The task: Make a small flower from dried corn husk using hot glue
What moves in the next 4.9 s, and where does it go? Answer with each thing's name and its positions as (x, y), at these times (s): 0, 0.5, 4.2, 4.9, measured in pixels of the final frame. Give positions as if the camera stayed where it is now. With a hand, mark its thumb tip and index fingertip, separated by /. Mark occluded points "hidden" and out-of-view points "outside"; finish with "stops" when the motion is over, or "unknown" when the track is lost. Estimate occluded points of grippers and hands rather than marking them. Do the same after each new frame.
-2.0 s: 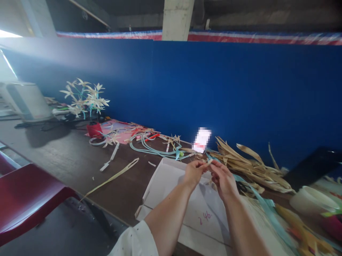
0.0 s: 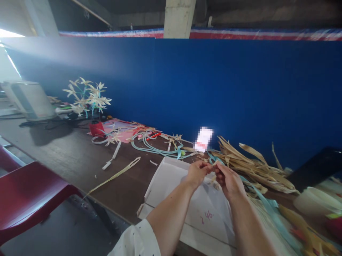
right hand: (217, 162)/(216, 166) (224, 159)/(219, 161) (296, 214)/(300, 223) (218, 183)/(222, 189)

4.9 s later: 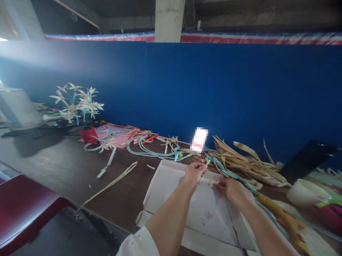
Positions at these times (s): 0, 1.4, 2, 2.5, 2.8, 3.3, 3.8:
small corn husk petal: (215, 183) (219, 183) (214, 167) (209, 164) stops
right hand: (216, 183)/(220, 188) (220, 184)/(220, 183) (214, 167)/(216, 167) (210, 164)/(211, 165) stops

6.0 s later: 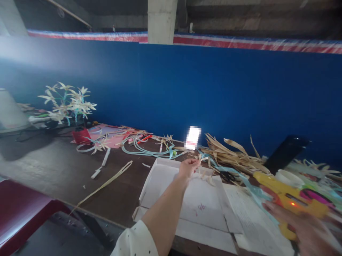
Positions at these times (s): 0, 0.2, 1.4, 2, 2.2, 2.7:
yellow hot glue gun: hidden (261, 192) (225, 176) stops

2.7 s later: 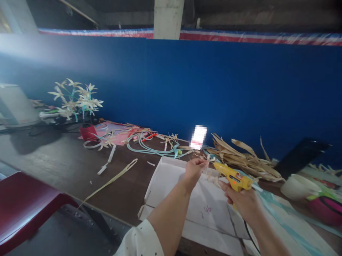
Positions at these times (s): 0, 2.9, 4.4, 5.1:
yellow hot glue gun: (234, 178) hidden (297, 216) (297, 216)
right hand: (219, 182)/(225, 187) (267, 186)/(265, 184) (210, 160)/(209, 162) (211, 160)/(211, 164)

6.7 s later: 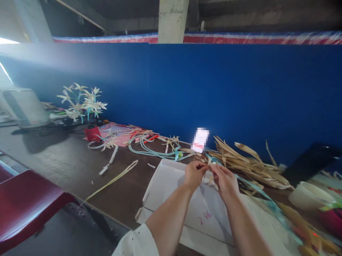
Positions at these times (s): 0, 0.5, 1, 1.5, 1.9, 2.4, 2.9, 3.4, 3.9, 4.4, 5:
small corn husk flower: (209, 163) (209, 163) (209, 163) (209, 163) (208, 162) (209, 161) (210, 162) (210, 162) (205, 159) stops
right hand: (211, 163)/(212, 168) (211, 164)/(212, 168) (211, 164)/(212, 169) (210, 164)/(211, 168) (210, 164)/(210, 167) (213, 163)/(212, 164) (211, 164)/(210, 165) (211, 163)/(211, 165) (236, 159)/(240, 159) (230, 175)/(229, 175) (222, 185)/(222, 187)

